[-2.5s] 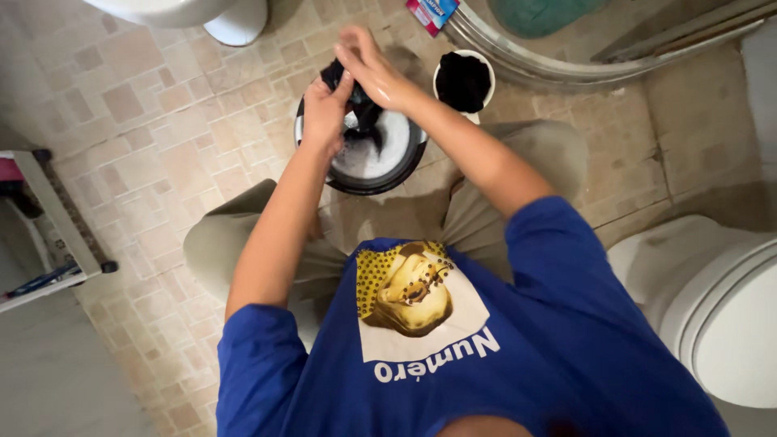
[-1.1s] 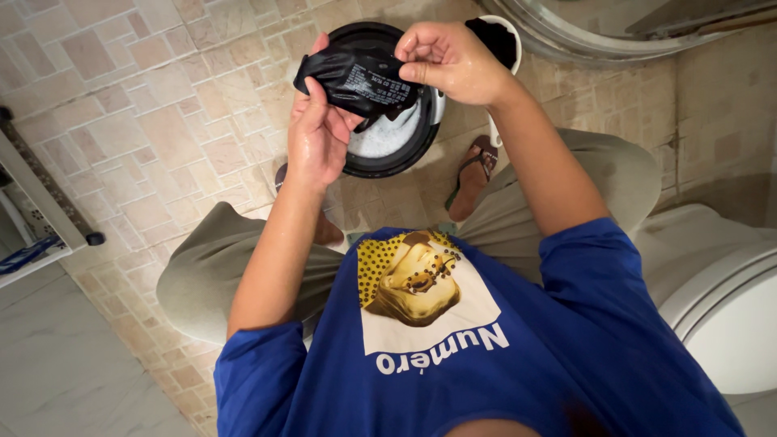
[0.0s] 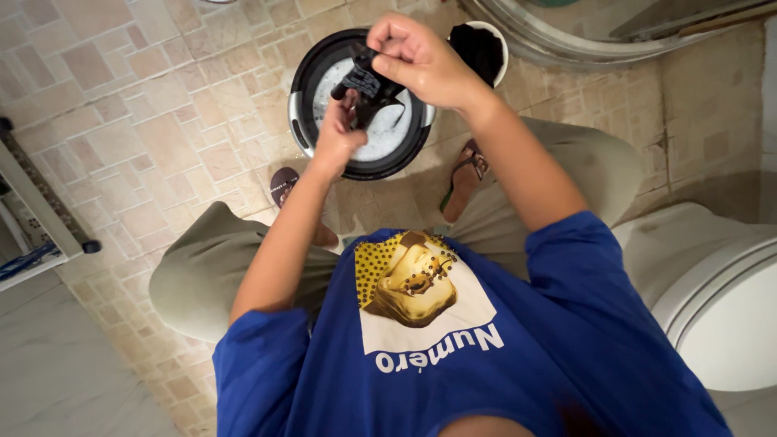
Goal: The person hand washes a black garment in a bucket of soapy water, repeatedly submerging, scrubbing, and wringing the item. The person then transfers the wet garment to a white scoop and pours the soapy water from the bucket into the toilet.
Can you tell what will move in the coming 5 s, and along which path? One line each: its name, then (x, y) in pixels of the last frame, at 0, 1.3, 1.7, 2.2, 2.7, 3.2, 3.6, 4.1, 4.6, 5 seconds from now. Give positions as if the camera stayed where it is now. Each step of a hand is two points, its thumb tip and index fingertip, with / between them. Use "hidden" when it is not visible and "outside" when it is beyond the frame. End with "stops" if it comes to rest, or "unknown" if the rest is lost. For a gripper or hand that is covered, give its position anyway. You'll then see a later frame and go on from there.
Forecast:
black garment: (369, 83) (362, 96) (359, 107) (366, 117) (369, 113) (367, 127) (368, 114) (367, 129) (378, 121) (369, 111)
left hand: (364, 136)/(352, 86) (327, 92)/(349, 83) (326, 123)/(339, 121) (369, 130)/(366, 108) (365, 97)/(342, 82) (372, 120)/(349, 100) (356, 106)/(349, 103) (350, 108)/(352, 115) (360, 89)/(356, 91) (365, 110)/(335, 102)
right hand: (374, 65)/(376, 55) (395, 114)/(403, 103) (385, 98)/(392, 91) (372, 116)/(373, 105) (384, 100)/(390, 91) (385, 100)/(380, 87) (384, 82)/(384, 81) (366, 94)/(368, 86) (380, 86)/(378, 85) (375, 108)/(387, 104)

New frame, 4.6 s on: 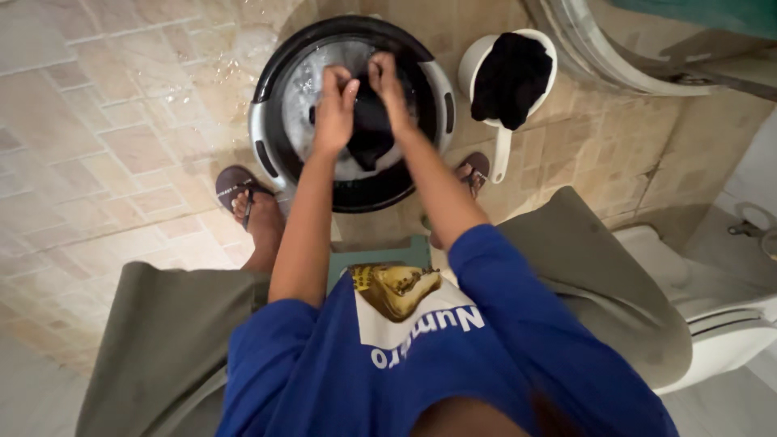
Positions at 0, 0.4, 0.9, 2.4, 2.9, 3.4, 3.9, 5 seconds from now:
black garment: (367, 121) (355, 100) (345, 102) (353, 126) (351, 83) (357, 125) (349, 116) (355, 145)
left hand: (349, 83)/(342, 78) (349, 97)/(307, 77) (333, 87)/(338, 87) (328, 108)/(320, 95) (339, 109)/(350, 109) (338, 121)/(330, 112) (328, 111)/(322, 111) (334, 115)/(325, 94)
right hand: (374, 69)/(370, 61) (364, 100)/(378, 92) (342, 85)/(358, 75) (368, 99)/(373, 103) (341, 89)/(353, 90) (374, 95)/(379, 85) (359, 107)/(377, 85) (355, 89)/(384, 70)

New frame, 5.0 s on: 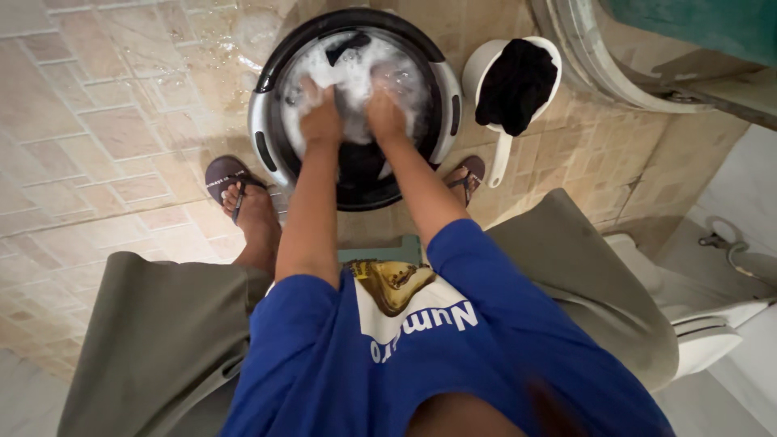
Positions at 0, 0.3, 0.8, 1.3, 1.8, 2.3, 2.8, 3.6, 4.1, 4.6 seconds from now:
black garment: (356, 140) (364, 90) (358, 100) (339, 95) (355, 117) (353, 100) (330, 85) (362, 142) (362, 104) (352, 108)
left hand: (336, 107)/(327, 85) (331, 69)/(327, 78) (344, 76)/(341, 82) (361, 141)/(347, 90) (353, 137)/(333, 112) (337, 117)/(356, 111) (338, 116)/(329, 115) (383, 172)/(366, 160) (364, 141)/(332, 93) (362, 135)/(340, 107)
right hand: (361, 82)/(391, 65) (349, 86)/(359, 72) (358, 66)/(375, 62) (367, 138)/(378, 106) (372, 124)/(366, 107) (346, 151)/(346, 129) (367, 128)/(361, 106) (380, 178)/(390, 160) (370, 128)/(368, 113) (383, 94)/(386, 90)

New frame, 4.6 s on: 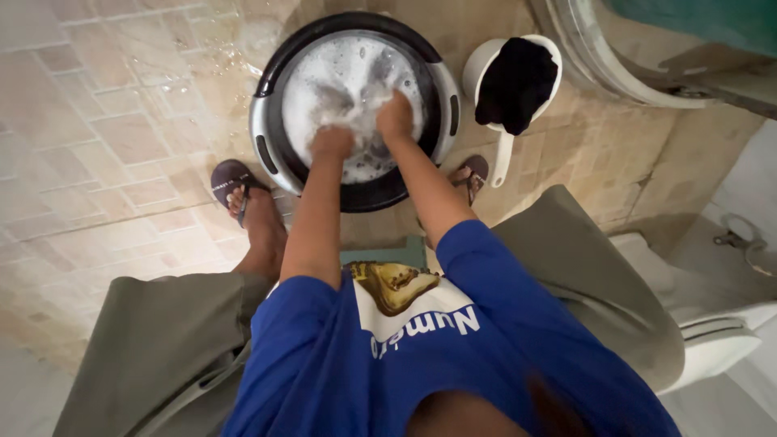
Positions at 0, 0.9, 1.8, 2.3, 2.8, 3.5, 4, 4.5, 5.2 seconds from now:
black garment: (348, 115) (330, 125) (367, 150) (361, 160) (357, 154) (338, 184) (342, 191) (363, 210) (357, 206)
left hand: (361, 140)/(340, 113) (342, 135)/(336, 113) (394, 174)/(370, 128) (380, 158)/(359, 135) (371, 158)/(341, 134) (301, 195)/(284, 158) (265, 169)/(289, 136) (334, 176)/(333, 147) (320, 136)/(338, 143)
right hand: (381, 98)/(384, 94) (344, 123)/(368, 78) (338, 183)/(340, 143) (337, 176)/(346, 152) (334, 169)/(335, 145) (383, 124)/(381, 106) (403, 154)/(377, 129) (372, 161)/(375, 162) (358, 191)/(376, 190)

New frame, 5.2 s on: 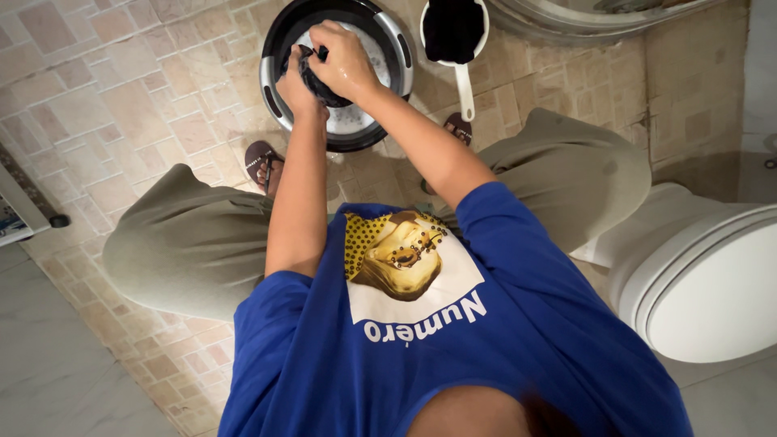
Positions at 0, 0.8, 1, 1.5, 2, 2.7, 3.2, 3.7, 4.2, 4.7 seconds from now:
black garment: (318, 75) (338, 64) (363, 59) (453, 29) (452, 23) (469, 23) stops
white toilet lid: (715, 294) (715, 294) (715, 294) (715, 294) (715, 294) (715, 294) (715, 294) (715, 294) (731, 281) (720, 277)
left hand: (294, 47)/(310, 58) (296, 53)/(316, 51) (324, 45)/(329, 46) (375, 43)/(381, 45) (363, 58)/(367, 59) outside (620, 197)/(635, 185) (568, 249)/(590, 244) (581, 256)/(598, 249) (580, 239)/(598, 232)
right hand: (313, 55)/(323, 47) (356, 55)/(355, 37) (380, 53)/(381, 28) (474, 30)/(483, 9) (474, 26)/(498, 8) outside (610, 212)/(626, 206) (620, 325)/(623, 326) (634, 326)/(641, 326) (634, 321)/(638, 324)

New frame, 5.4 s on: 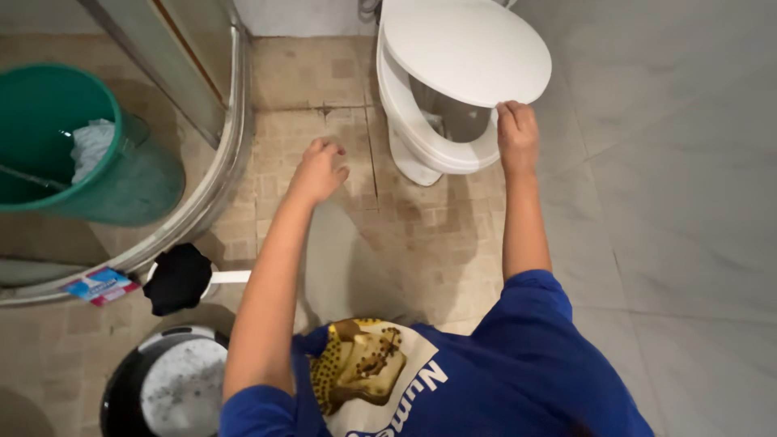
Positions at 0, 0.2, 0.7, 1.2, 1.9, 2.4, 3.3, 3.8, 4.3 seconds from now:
round black and grey bucket: (172, 388) (172, 388) (172, 388) (172, 388) (172, 388) (172, 388) (207, 379) (161, 383) (138, 229)
white toilet lid: (467, 49) (473, 47) (484, 62) outside outside stops
left hand: (345, 172)/(341, 151) (321, 158)/(316, 139) (297, 103)/(294, 88) (365, 37)/(362, 30) (170, 239)/(173, 237) outside outside outside (31, 377)/outside
right hand: (504, 112)/(502, 104) (508, 100)/(507, 95) (520, 73)/(519, 71) outside (228, 203)/(212, 199) (206, 339)/(205, 337) (245, 323)/(237, 305) (232, 315)/(231, 298) (295, 205)/(297, 183)

